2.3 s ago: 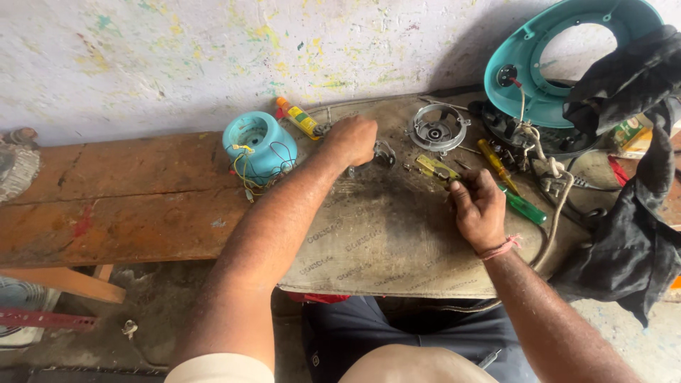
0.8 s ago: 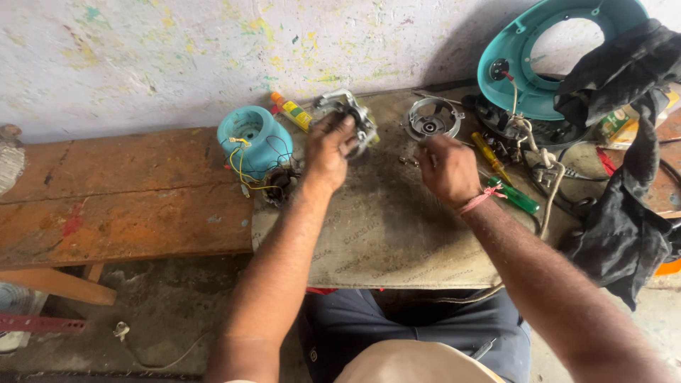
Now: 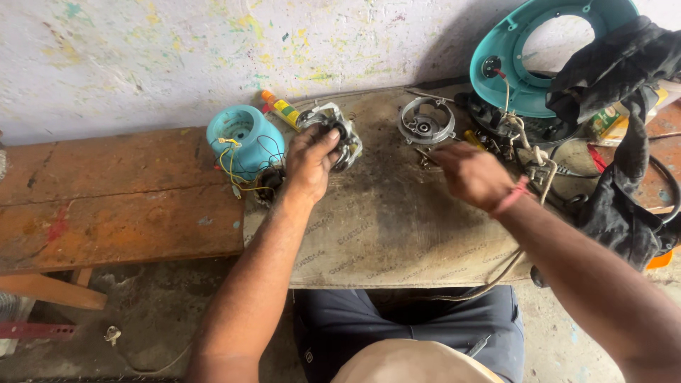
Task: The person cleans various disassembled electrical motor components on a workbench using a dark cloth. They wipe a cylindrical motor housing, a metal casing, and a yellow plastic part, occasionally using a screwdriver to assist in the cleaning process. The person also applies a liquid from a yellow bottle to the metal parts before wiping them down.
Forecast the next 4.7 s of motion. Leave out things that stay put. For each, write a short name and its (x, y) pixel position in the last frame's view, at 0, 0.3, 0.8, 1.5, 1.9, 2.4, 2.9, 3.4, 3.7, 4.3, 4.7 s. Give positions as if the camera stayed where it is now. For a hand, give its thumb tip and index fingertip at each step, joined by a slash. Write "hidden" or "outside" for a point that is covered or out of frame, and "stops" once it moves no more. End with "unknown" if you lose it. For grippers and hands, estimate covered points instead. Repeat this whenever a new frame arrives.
silver metal motor end bracket: (332, 134) (311, 140) (310, 146) (289, 160) (297, 169) (310, 170) (326, 163) (388, 176) (375, 159) (389, 160) (388, 145)
dark cloth: (623, 160) (602, 167) (612, 207) (431, 223) (461, 262) (461, 262) (458, 274) (460, 222) (465, 229) (436, 231) (429, 190)
left hand: (334, 132)/(336, 124) (313, 137)/(317, 128) (308, 142)/(311, 132) (287, 156)/(292, 143) (292, 167)/(295, 151) (303, 168)/(305, 154) (332, 162)/(334, 157) (388, 174)/(381, 172) (372, 150)/(363, 137) (376, 139)/(387, 133) (362, 134)/(386, 137)
right hand: (453, 162)/(442, 156) (610, 72)/outside (534, 132)/(555, 115) (370, 212)/(355, 201) (377, 191)/(371, 172) (372, 213)/(355, 198) (387, 203)/(374, 191) (472, 173)/(471, 158) (466, 176)/(472, 169) (419, 162)/(431, 156) (370, 212)/(380, 164)

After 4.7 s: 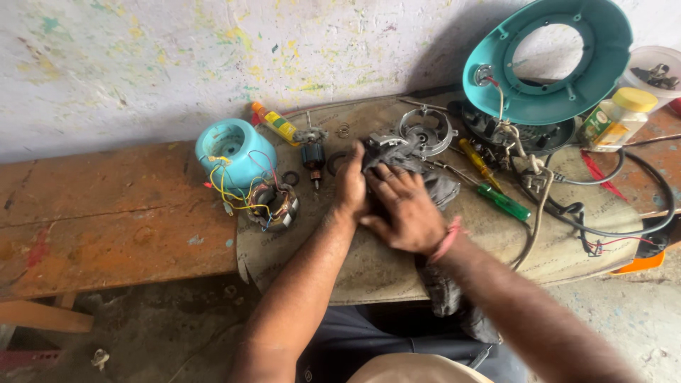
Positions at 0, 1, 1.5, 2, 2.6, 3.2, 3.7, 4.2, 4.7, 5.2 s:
silver metal motor end bracket: (381, 152) (384, 154) (363, 167) (346, 181) (378, 166) (391, 173) (388, 177) (386, 184) stops
dark cloth: (426, 197) (429, 235) (493, 206) (545, 182) (568, 150) stops
yellow oil bottle with orange cap: (278, 124) (278, 124) (278, 124) (278, 124) (278, 124) (276, 117) (275, 112) (376, 133) (407, 157) (412, 163)
left hand: (355, 142)/(379, 144) (360, 144)/(372, 140) (344, 152)/(358, 150) (331, 169)/(336, 167) (340, 154)/(332, 160) (290, 113)/(274, 108) (278, 88)/(239, 64) (387, 139)/(375, 128) (370, 143)/(378, 118) (377, 152)/(376, 145)
right hand: (366, 221)/(374, 172) (395, 198)/(379, 163) unknown

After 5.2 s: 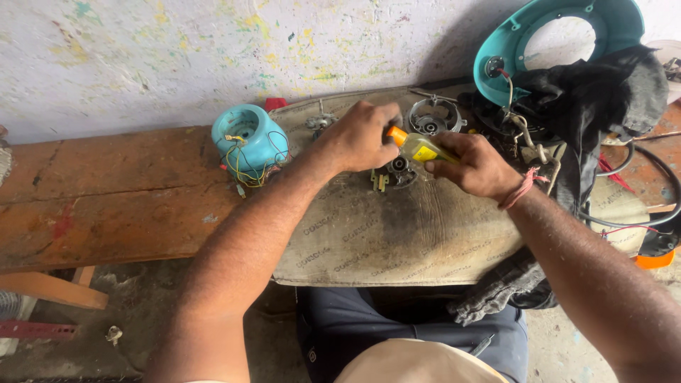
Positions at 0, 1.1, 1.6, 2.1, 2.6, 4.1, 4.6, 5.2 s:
silver metal motor end bracket: (396, 170) (392, 166) (389, 155) stops
yellow oil bottle with orange cap: (424, 149) (453, 144) (439, 115) (414, 112) (409, 109) (415, 119) (416, 114) (416, 121)
left hand: (389, 141)/(388, 134) (384, 152)/(375, 134) (382, 138)/(372, 134) (382, 141)/(372, 137) stops
right hand: (428, 169)/(422, 149) (453, 168)/(448, 146) (452, 124)/(448, 104) (430, 115)/(418, 100) (423, 114)/(413, 98) (434, 120)/(419, 107) (433, 117)/(422, 102) (433, 121)/(422, 110)

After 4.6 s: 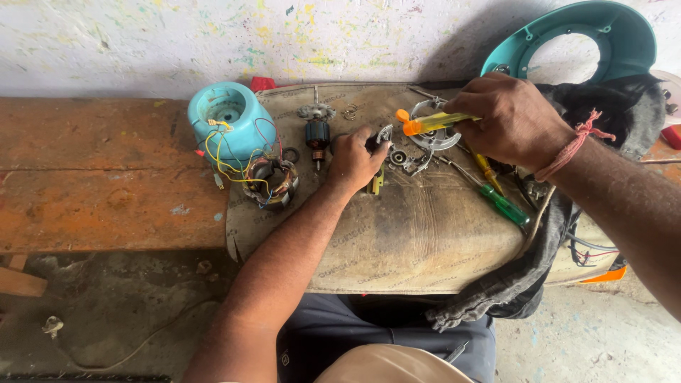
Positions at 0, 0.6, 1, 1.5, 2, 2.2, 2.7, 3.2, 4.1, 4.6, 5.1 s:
silver metal motor end bracket: (397, 156) (397, 156) (398, 156) (397, 161) (398, 161) (396, 162) (396, 162) (399, 164) (401, 166) (403, 169) (405, 157)
dark cloth: (553, 213) (553, 213) (553, 213) (553, 213) (553, 213) (553, 213) (553, 213) (553, 213) (580, 164) (588, 173) (571, 209)
yellow oil bottle with orange cap: (443, 122) (442, 130) (441, 126) (495, 104) (448, 148) (466, 149) (473, 156) (442, 70) (414, 101) stops
left hand: (388, 143)/(375, 142) (389, 143)/(375, 143) (389, 144)/(375, 143) (389, 146)/(376, 141) (388, 148)/(374, 143) (385, 148)/(372, 142) (387, 149)/(374, 142) (390, 149)/(376, 141) (396, 161)/(379, 146) (394, 162)/(385, 148) (396, 152)/(392, 136)
right hand: (457, 127)/(447, 109) (458, 132)/(447, 118) (453, 128)/(444, 113) (496, 133)/(506, 121) (453, 170)/(452, 147) (467, 154)/(460, 137) (466, 154)/(486, 77) (439, 77)/(435, 42) (645, 95)/outside (651, 132)/(666, 133) (667, 141)/(678, 145)

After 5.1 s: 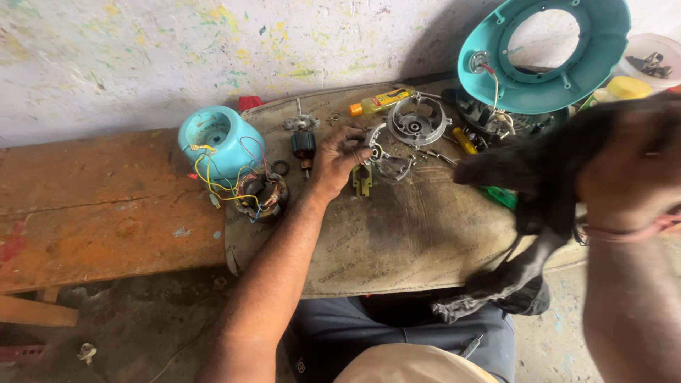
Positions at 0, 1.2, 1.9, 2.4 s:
dark cloth: (548, 186) (439, 157) (433, 143) (435, 149)
left hand: (370, 153)/(365, 138) (379, 140)/(385, 137) (366, 134)/(373, 130) (372, 137)/(377, 130)
right hand: (620, 108)/(631, 111) (382, 177)/(382, 167) (389, 180)/(373, 159) (380, 172)/(376, 159)

